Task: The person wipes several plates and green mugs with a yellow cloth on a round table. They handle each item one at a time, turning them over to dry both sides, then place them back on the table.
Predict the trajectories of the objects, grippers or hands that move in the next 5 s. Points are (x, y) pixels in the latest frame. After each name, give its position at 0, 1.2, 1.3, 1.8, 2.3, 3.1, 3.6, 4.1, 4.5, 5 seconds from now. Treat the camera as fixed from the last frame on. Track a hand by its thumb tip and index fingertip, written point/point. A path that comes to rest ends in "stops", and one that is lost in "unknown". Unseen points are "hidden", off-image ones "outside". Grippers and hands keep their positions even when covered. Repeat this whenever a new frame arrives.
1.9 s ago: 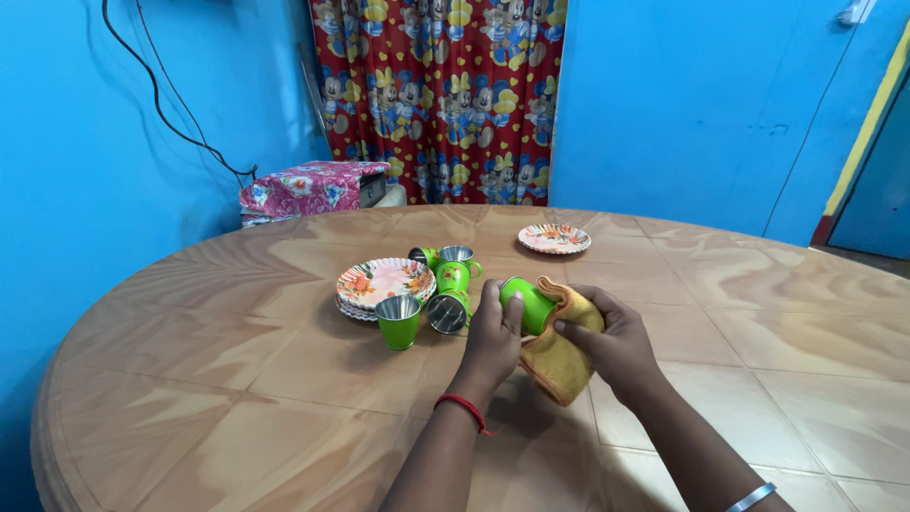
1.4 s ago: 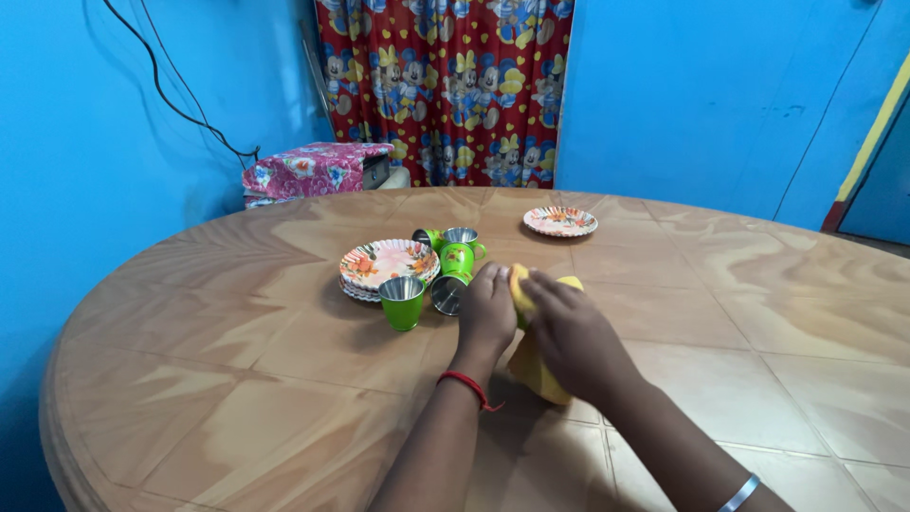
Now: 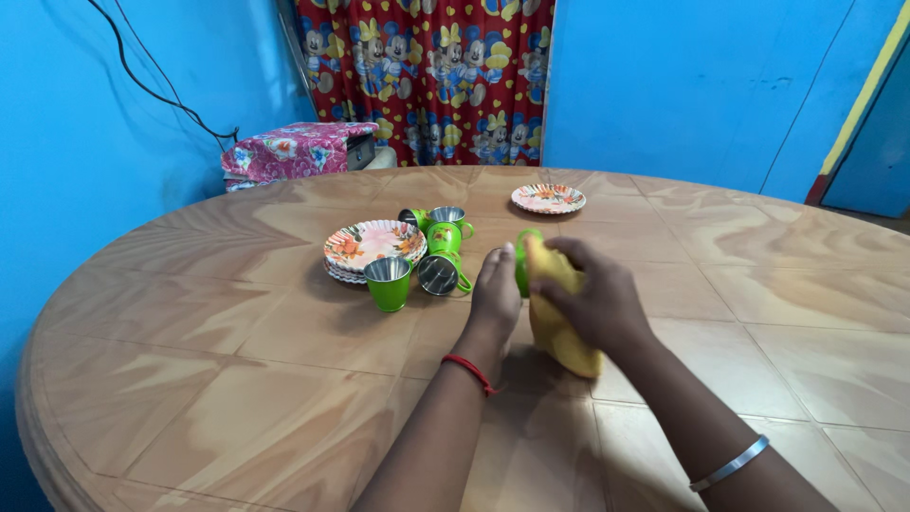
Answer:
green mug with steel lining: (528, 265) hidden hidden (550, 263) (555, 269) (557, 274) (546, 264) (508, 288) (534, 295) (505, 265)
yellow cloth: (559, 316) (552, 332) (553, 327) (569, 310) (569, 312) (572, 318) (572, 312) (575, 339) (553, 330) (517, 324)
left hand: (505, 243)/(527, 248) (527, 244)/(531, 268) (538, 241)/(537, 263) (525, 227)/(554, 244) (565, 243)/(551, 268) (555, 242)/(570, 256) (510, 244)/(532, 264) (483, 250)/(507, 259) (523, 256)/(530, 273) (493, 237)/(502, 248)
right hand: (537, 286)/(549, 246) (539, 272)/(542, 251) (547, 263)/(551, 245) (582, 251)/(558, 254) (576, 249)/(567, 249) (584, 248)/(572, 247) (587, 243)/(572, 238) (552, 278)/(547, 264) (556, 261)/(562, 253) (508, 291)/(521, 276)

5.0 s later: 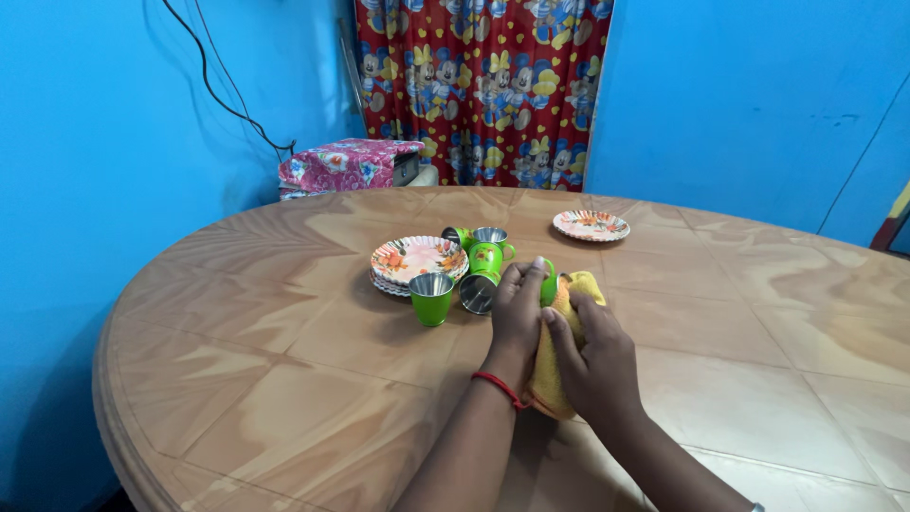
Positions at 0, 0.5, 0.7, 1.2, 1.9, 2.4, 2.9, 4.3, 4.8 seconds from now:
green mug with steel lining: (546, 289) (552, 296) (568, 279) (573, 284) (545, 295) (538, 297) (531, 318) (557, 330) (576, 324)
yellow cloth: (557, 348) (550, 355) (572, 356) (589, 352) (578, 350) (554, 365) (573, 332) (586, 378) (593, 383)
left hand: (536, 261)/(543, 271) (551, 258)/(558, 272) (575, 261)/(567, 273) (570, 269)/(572, 275) (532, 252)/(536, 255) (515, 265)/(536, 282) (516, 287)/(535, 309) (540, 296)/(554, 322) (561, 282)/(559, 292)
right hand: (551, 315)/(564, 301) (550, 329)/(563, 318) (582, 292)/(576, 308) (590, 287)/(572, 294) (576, 299)/(565, 293) (548, 326)/(546, 318) (571, 350)/(544, 323) (578, 339)/(591, 314) (588, 334)/(598, 322)

